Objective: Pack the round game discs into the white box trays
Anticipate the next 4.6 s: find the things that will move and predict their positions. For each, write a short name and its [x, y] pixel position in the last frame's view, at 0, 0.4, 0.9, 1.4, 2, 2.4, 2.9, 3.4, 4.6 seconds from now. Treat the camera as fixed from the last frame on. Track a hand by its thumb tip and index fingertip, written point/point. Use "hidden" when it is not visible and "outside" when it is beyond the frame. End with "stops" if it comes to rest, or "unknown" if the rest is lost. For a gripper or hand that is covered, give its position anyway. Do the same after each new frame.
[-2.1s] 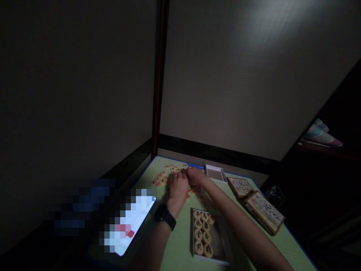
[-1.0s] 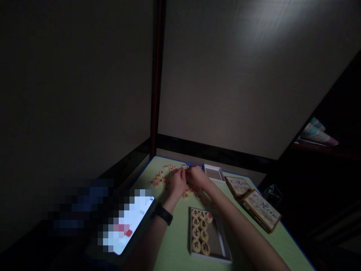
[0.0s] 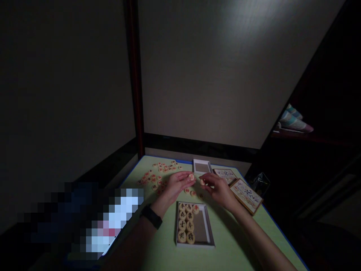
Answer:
round wooden game disc: [192, 177] [191, 179] [191, 179] [192, 181] [197, 188] [205, 199] [203, 209] stops
round wooden game disc: [202, 183] [203, 208] [202, 211] [202, 211] [203, 211] [203, 211] hidden hidden hidden
left hand: [194, 179]/[191, 175] [194, 181]/[190, 177] [196, 182]/[192, 178] [196, 183]/[193, 179] [200, 195]/[198, 182] [199, 193]/[198, 182] [193, 180]/[191, 178] [182, 171]/[180, 169] [183, 184]/[184, 183]
right hand: [202, 186]/[198, 183] [204, 212]/[204, 211] [200, 217]/[202, 213] [198, 213]/[202, 210] [200, 195]/[198, 189] [204, 204]/[202, 202] [206, 212]/[204, 213] [206, 211]/[203, 213] [206, 189]/[202, 187]

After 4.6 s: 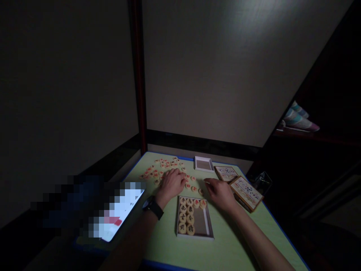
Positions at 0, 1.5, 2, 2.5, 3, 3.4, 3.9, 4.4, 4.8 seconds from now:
round wooden game disc: hidden hidden hidden hidden [185, 172] [177, 165] [179, 165] [190, 175] [196, 179]
left hand: [184, 180]/[185, 179] [178, 180]/[185, 179] [186, 186]/[186, 181] [185, 183]/[186, 181] [182, 173]/[187, 169] [175, 167]/[179, 160] [177, 168]/[181, 162] [192, 179]/[193, 173] [198, 189]/[197, 178]
right hand: [207, 185]/[203, 183] [202, 192]/[198, 190] [202, 193]/[198, 188] [202, 193]/[198, 189] [202, 192]/[198, 188] [196, 177]/[193, 176] [184, 170]/[183, 170] [196, 178]/[191, 175] [196, 189]/[190, 181]

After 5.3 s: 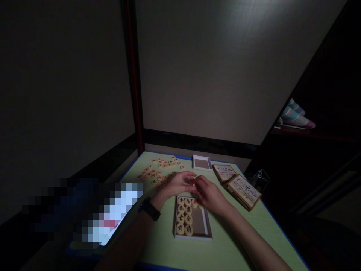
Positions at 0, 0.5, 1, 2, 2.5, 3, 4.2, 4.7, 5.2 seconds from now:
round wooden game disc: [195, 180] hidden hidden hidden hidden hidden hidden [196, 212] [194, 208]
left hand: [198, 192]/[197, 178] [186, 171]/[186, 169] [176, 174]/[177, 175] [174, 176]/[176, 175] [155, 173]/[157, 174] [154, 174]/[157, 174] [156, 173]/[157, 174] [157, 174]/[158, 173] [154, 174]/[159, 172]
right hand: [193, 189]/[190, 185] [204, 182]/[200, 182] [196, 183]/[194, 181] [201, 184]/[199, 184] [199, 181]/[197, 177] [186, 175]/[183, 175] [198, 217]/[191, 208] [199, 215]/[193, 210] [201, 212]/[196, 211]

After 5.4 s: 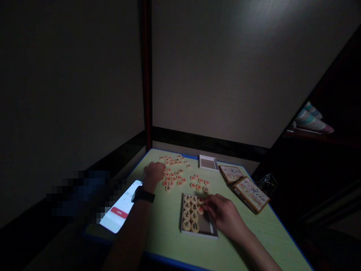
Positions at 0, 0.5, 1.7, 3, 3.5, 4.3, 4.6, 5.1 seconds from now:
left hand: [160, 170]/[165, 169] [163, 171]/[164, 170] [176, 168]/[175, 169] [190, 188]/[191, 190] [193, 184]/[192, 189] [195, 191]/[195, 195] [196, 192]/[195, 196] [199, 195]/[198, 195]
right hand: [206, 206]/[203, 206] [207, 202]/[203, 205] [212, 199]/[207, 200] [210, 212]/[203, 209] [208, 216]/[202, 209] [206, 186]/[202, 187] [185, 166]/[184, 168] [181, 164]/[178, 160]

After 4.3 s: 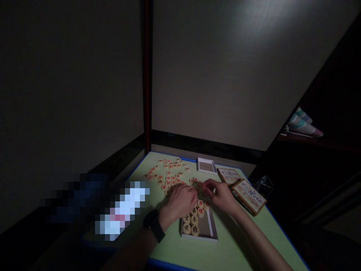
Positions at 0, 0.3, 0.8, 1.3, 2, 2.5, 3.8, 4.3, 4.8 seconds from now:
round wooden game disc: hidden hidden hidden hidden [195, 174] [208, 183] [210, 175] [201, 178] hidden
left hand: [194, 194]/[194, 198] [195, 195]/[195, 199] [198, 198]/[197, 198] [197, 197]/[196, 199] [190, 179]/[194, 184] [203, 180]/[202, 181] [182, 173]/[182, 180] stops
right hand: [205, 188]/[201, 189] [184, 169]/[183, 170] [180, 167]/[176, 163] [172, 173]/[167, 175] [197, 178]/[192, 172] [207, 186]/[205, 180] [212, 183]/[208, 178] [204, 184]/[199, 180] [202, 187]/[201, 186]

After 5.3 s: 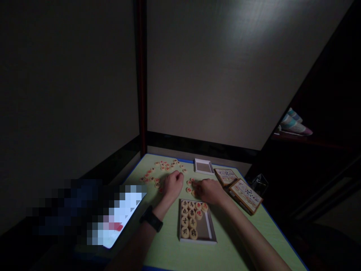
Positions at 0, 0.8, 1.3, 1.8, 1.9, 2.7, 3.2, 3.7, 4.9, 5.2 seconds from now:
round wooden game disc: hidden hidden hidden [194, 180] [194, 181] [198, 188] [204, 213] stops
round wooden game disc: hidden [194, 178] [194, 177] [201, 178] [200, 181] [199, 190] hidden hidden hidden hidden
left hand: [180, 175]/[182, 182] [180, 175]/[182, 182] [187, 174]/[189, 180] [194, 179]/[195, 179] [196, 180]/[196, 181] [200, 187]/[200, 184] [192, 178]/[191, 179] [192, 179]/[191, 180] [192, 179]/[190, 180] [183, 179]/[184, 178]
right hand: [199, 190]/[198, 191] [193, 181]/[194, 183] [198, 181]/[193, 179] [201, 183]/[199, 177] [200, 185]/[198, 180] [195, 192]/[196, 189] [206, 221]/[202, 216] [207, 222]/[203, 215] [208, 211]/[206, 209] [206, 183]/[204, 183]

